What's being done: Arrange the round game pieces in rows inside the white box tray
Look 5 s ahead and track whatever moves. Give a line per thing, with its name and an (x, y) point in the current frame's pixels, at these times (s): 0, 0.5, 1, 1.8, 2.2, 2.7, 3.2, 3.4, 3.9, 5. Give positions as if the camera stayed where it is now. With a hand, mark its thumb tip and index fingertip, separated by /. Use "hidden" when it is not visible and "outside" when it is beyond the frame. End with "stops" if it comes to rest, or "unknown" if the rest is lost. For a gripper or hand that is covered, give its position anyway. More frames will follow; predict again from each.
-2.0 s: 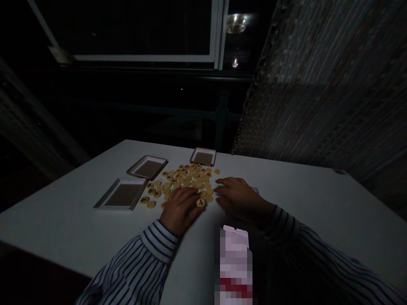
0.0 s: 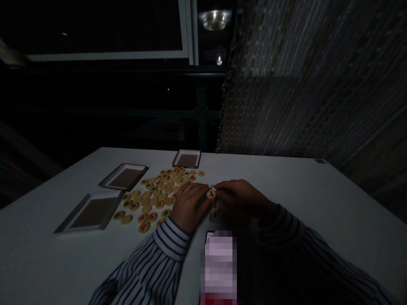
round wooden game piece with black character: (211, 194) (213, 197) (214, 195) (213, 196) (217, 195) (223, 200) (223, 204) stops
left hand: (212, 200)/(212, 190) (215, 203)/(215, 194) (212, 198)/(213, 194) (210, 196)/(211, 193) (208, 198)/(212, 195) (208, 203)/(214, 199) (209, 205)/(214, 200) stops
right hand: (217, 193)/(212, 192) (216, 196)/(214, 196) (218, 195)/(215, 196) (214, 200)/(211, 194) (219, 198)/(217, 193) (225, 202)/(226, 202) (227, 206)/(228, 204) (227, 206)/(228, 205) stops

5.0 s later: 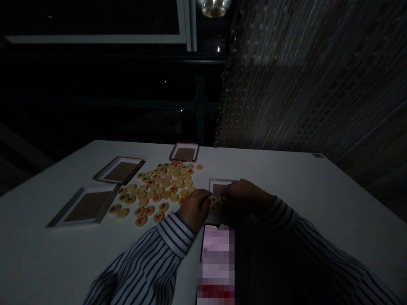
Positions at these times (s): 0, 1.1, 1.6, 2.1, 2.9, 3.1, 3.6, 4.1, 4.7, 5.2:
left hand: (208, 199)/(214, 196) (208, 199)/(213, 196) (208, 199)/(213, 196) (202, 194)/(206, 190) (200, 201)/(203, 196) (201, 208)/(205, 203) (190, 217)/(197, 209) (153, 216)/(158, 207) (120, 205)/(124, 197) (127, 203)/(127, 195)
right hand: (226, 202)/(228, 201) (224, 203)/(221, 198) (222, 206)/(218, 199) (231, 182)/(224, 178) (227, 185)/(221, 181) (226, 186)/(220, 182) (222, 189)/(216, 186) (202, 192)/(197, 189) (170, 196)/(170, 196) (144, 195)/(149, 197)

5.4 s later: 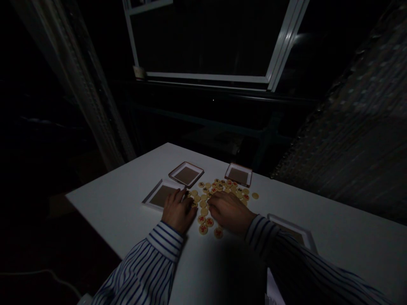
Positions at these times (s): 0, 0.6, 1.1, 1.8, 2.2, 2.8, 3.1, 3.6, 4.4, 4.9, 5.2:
round wooden game piece with black character: hidden hidden hidden (199, 203) (213, 204) (236, 210) (250, 215) (272, 226) (285, 230) (287, 232) (288, 231)
left hand: (195, 208)/(194, 200) (195, 207)/(195, 203) (196, 209)/(196, 203) (200, 205)/(201, 196) (212, 208)/(213, 199) (236, 215)/(236, 205) (251, 221)/(252, 210) (273, 231)/(274, 222) (286, 235)/(288, 228) (288, 239)/(289, 228) (287, 233)/(284, 228)
right hand: (211, 207)/(212, 209) (208, 206)/(208, 207) (208, 205)/(206, 204) (215, 204)/(210, 201) (229, 206)/(223, 201) (259, 210)/(249, 200) (273, 214)/(262, 206) (292, 226)/(279, 217) (295, 233)/(286, 228) stops

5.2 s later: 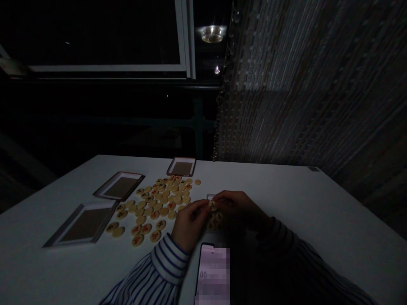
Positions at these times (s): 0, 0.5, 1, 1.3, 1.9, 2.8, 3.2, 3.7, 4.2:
round wooden game piece with black character: (212, 205) (212, 207) (218, 206) (224, 206) (226, 213) (226, 216) hidden hidden hidden
left hand: (210, 208)/(211, 203) (210, 207)/(212, 204) (204, 209)/(207, 205) (204, 212)/(208, 208) stops
right hand: (217, 205)/(213, 203) (214, 211)/(210, 206) (220, 210)/(217, 204) (226, 210)/(223, 205) (229, 215)/(231, 214) (231, 217)/(234, 218) (231, 219)/(235, 219) (231, 220)/(234, 220) (225, 221)/(228, 216)

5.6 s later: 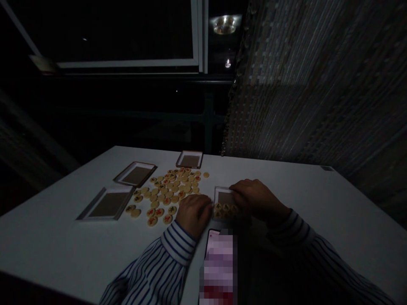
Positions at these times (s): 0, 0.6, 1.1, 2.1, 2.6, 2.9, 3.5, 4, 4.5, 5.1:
round wooden game piece with black character: (172, 210) hidden hidden (172, 209) (173, 208) (173, 206) (177, 203) (190, 201) (202, 196) (214, 193)
left hand: (209, 206)/(213, 200) (179, 205)/(179, 197) (175, 212)/(172, 203) (175, 212)/(172, 206) (175, 210)/(172, 204) (175, 208)/(172, 200) (179, 208)/(177, 197) (192, 205)/(190, 195) (205, 200)/(202, 192) (220, 198)/(215, 191)
right hand: (235, 194)/(230, 191) (215, 197)/(210, 194) (192, 200)/(190, 198) (185, 209)/(185, 207) (185, 209)/(184, 207) (186, 207)/(185, 205) (192, 200)/(190, 197) (208, 196)/(204, 191) (223, 194)/(218, 188) (232, 189)/(227, 184)

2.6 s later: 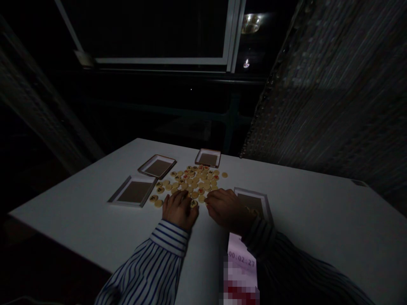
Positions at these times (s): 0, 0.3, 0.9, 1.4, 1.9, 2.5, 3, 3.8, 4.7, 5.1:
round wooden game piece with black character: (193, 203) (195, 202) (201, 199) (215, 199) (228, 196) (240, 194) (243, 198) (248, 199) (249, 196) (258, 194)
left hand: (195, 206)/(192, 200) (197, 204)/(194, 196) (202, 204)/(200, 194) (217, 203)/(215, 193) (230, 200)/(227, 191) (245, 200)/(240, 192) (248, 202)/(241, 196) (247, 199)/(246, 196) (244, 197)/(243, 196) (239, 198)/(238, 195)
right hand: (208, 206)/(206, 204) (210, 205)/(207, 202) (217, 199)/(214, 195) (235, 197)/(229, 191) (249, 196)/(243, 190) (259, 193)/(252, 187) (256, 198)/(249, 192) (252, 199)/(245, 197) (252, 201)/(247, 193) (259, 200)/(255, 193)

